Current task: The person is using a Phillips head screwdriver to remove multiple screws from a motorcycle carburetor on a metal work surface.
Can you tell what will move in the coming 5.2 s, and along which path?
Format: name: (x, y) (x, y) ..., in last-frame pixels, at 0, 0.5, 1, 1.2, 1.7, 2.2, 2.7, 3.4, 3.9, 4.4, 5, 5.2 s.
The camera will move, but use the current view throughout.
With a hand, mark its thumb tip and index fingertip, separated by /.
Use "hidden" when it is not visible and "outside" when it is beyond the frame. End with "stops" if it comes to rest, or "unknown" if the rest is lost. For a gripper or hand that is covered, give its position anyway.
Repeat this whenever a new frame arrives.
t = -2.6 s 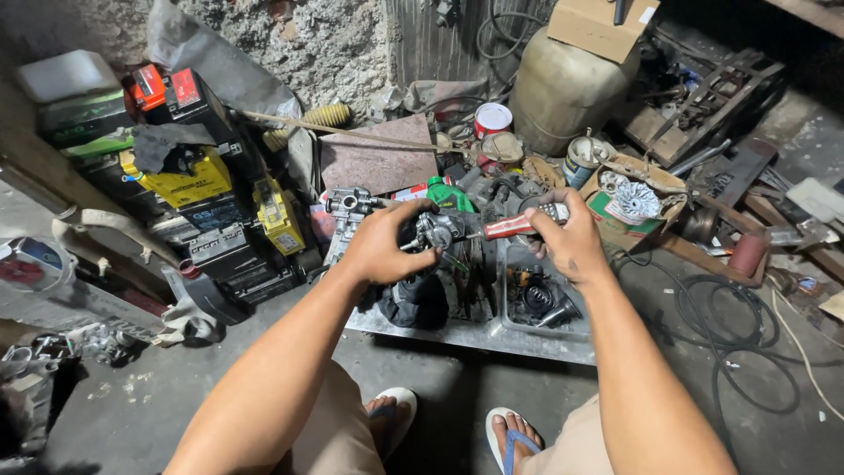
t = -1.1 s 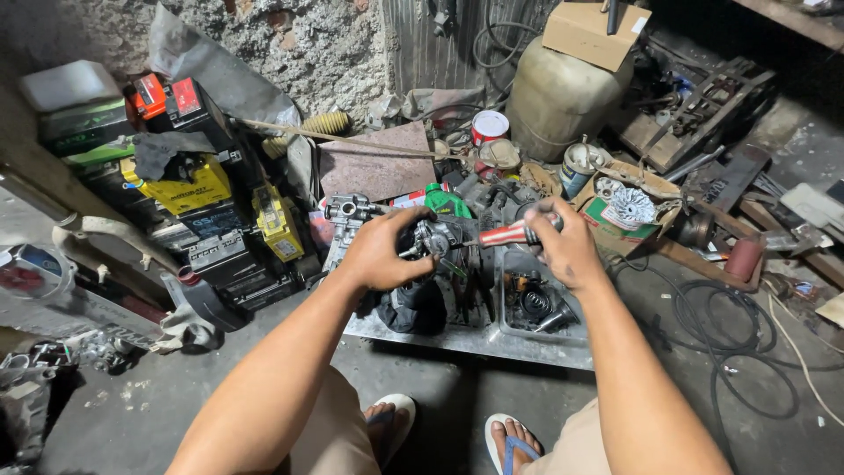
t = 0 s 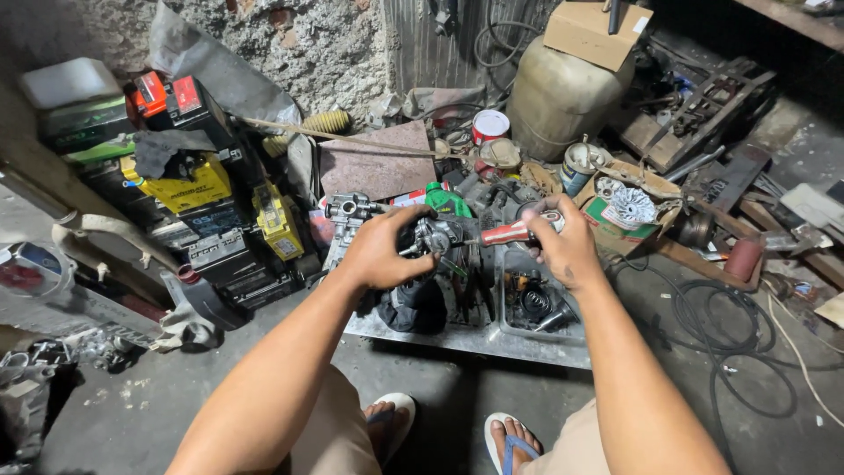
right hand: (526, 213)/(533, 212) (534, 212)/(531, 219) (524, 225)/(532, 211) (533, 214)/(531, 224) (519, 222)/(533, 210) (532, 213)/(532, 217) (526, 221)/(528, 220) (526, 217)/(526, 224) (514, 232)/(522, 221) (526, 212)/(524, 222) (513, 230)/(525, 223) (527, 220)/(526, 220)

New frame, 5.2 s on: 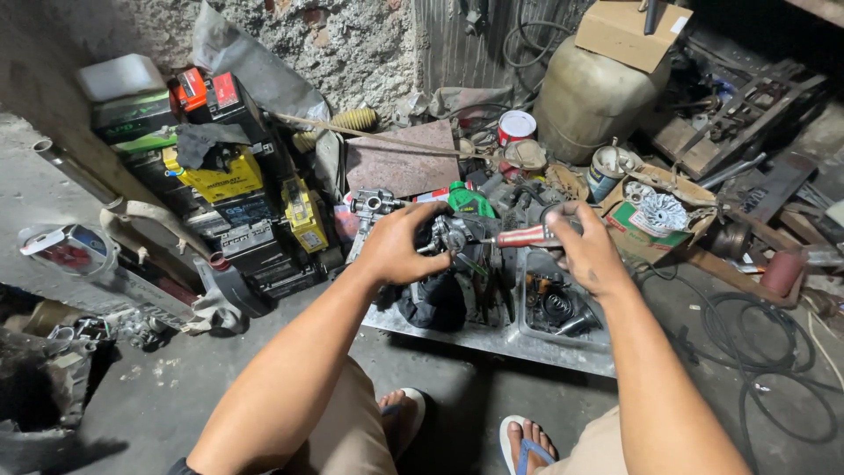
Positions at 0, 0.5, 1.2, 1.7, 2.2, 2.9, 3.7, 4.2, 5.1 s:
right hand: (552, 221)/(550, 221) (538, 232)/(551, 219) (536, 233)/(550, 217) (549, 216)/(547, 224) (547, 222)/(551, 214) (553, 211)/(547, 222) (546, 221)/(544, 220) (534, 232)/(542, 225) (552, 218)/(547, 226)

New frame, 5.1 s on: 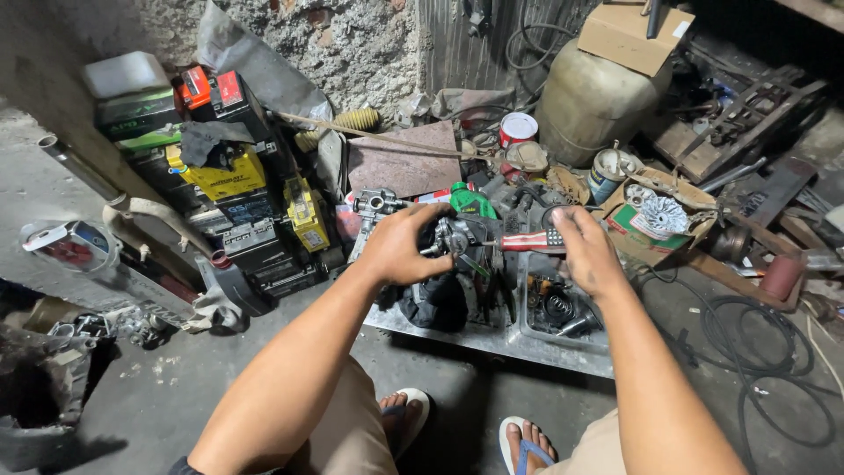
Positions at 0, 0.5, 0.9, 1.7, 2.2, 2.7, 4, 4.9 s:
screwdriver with stars-and-stripes handle: (533, 241) (534, 241) (537, 239) (536, 240) (536, 242) (536, 242) (549, 232) (548, 262)
left hand: (449, 262)/(447, 207) (454, 265)/(453, 210) (453, 264)/(454, 208) (457, 268)/(458, 213) (459, 273)/(462, 216) (459, 271)/(460, 215) (462, 262)/(461, 208) (460, 242)/(458, 201)
right hand: (556, 219)/(550, 227) (542, 233)/(550, 223) (548, 225)/(555, 218) (549, 218)/(551, 221) (551, 225)/(552, 218) (549, 221)/(549, 221) (572, 209)/(577, 209) (528, 224)/(536, 223)

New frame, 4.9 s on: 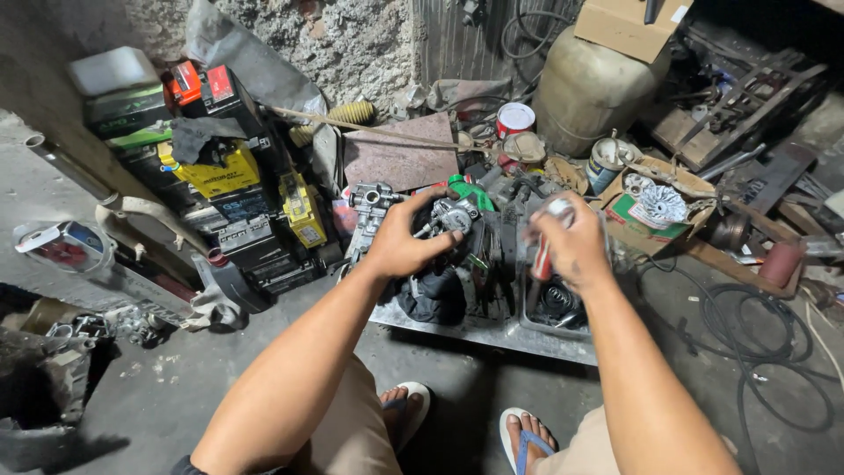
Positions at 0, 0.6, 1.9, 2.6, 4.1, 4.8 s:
metal motorcycle carburetor: (446, 222) (459, 230) (451, 227) (454, 229) (423, 203) (451, 226)
screwdriver with stars-and-stripes handle: (545, 253) (514, 274) (555, 251) (529, 268) hidden (502, 263)
small round metal carburetor cover: (456, 220) (467, 229) (463, 226) (488, 220) hidden hidden
left hand: (456, 235)/(452, 193) (466, 243)/(462, 201) (462, 240)/(457, 202) (474, 250)/(466, 195) (446, 206)/(413, 153) (435, 174)/(437, 197)
right hand: (524, 216)/(532, 214) (484, 243)/(482, 237) (519, 215)/(523, 208) (497, 216)/(501, 201) (546, 261)/(573, 254) (465, 258)/(470, 195)

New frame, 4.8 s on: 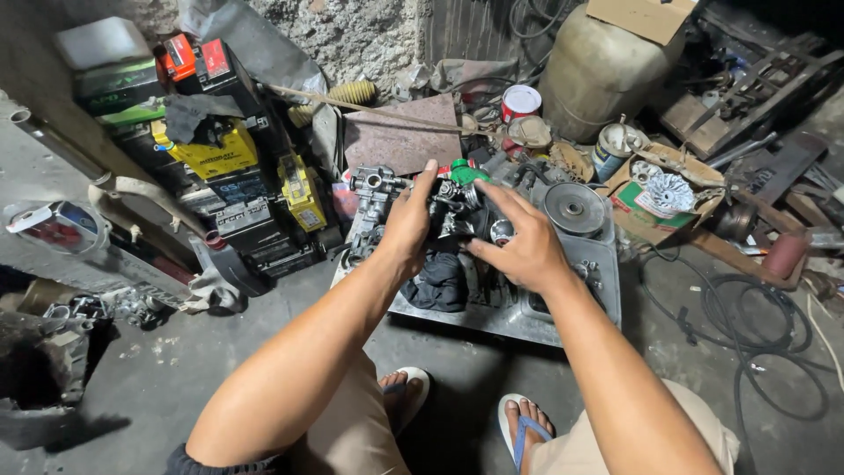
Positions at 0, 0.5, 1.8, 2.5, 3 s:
metal motorcycle carburetor: (456, 214) (463, 207) (464, 204) (464, 204) (446, 193)
screwdriver with stars-and-stripes handle: (508, 253) (523, 239) (540, 228) (540, 228) (550, 214)
left hand: (441, 160)/(442, 183) (436, 176)/(445, 181) (451, 159)/(474, 196) (452, 167)/(469, 196) (417, 165)/(451, 190)
right hand: (470, 247)/(477, 182) (496, 245)/(504, 201) (506, 215)/(510, 199) (506, 208)/(512, 192) (565, 176)/(581, 176)

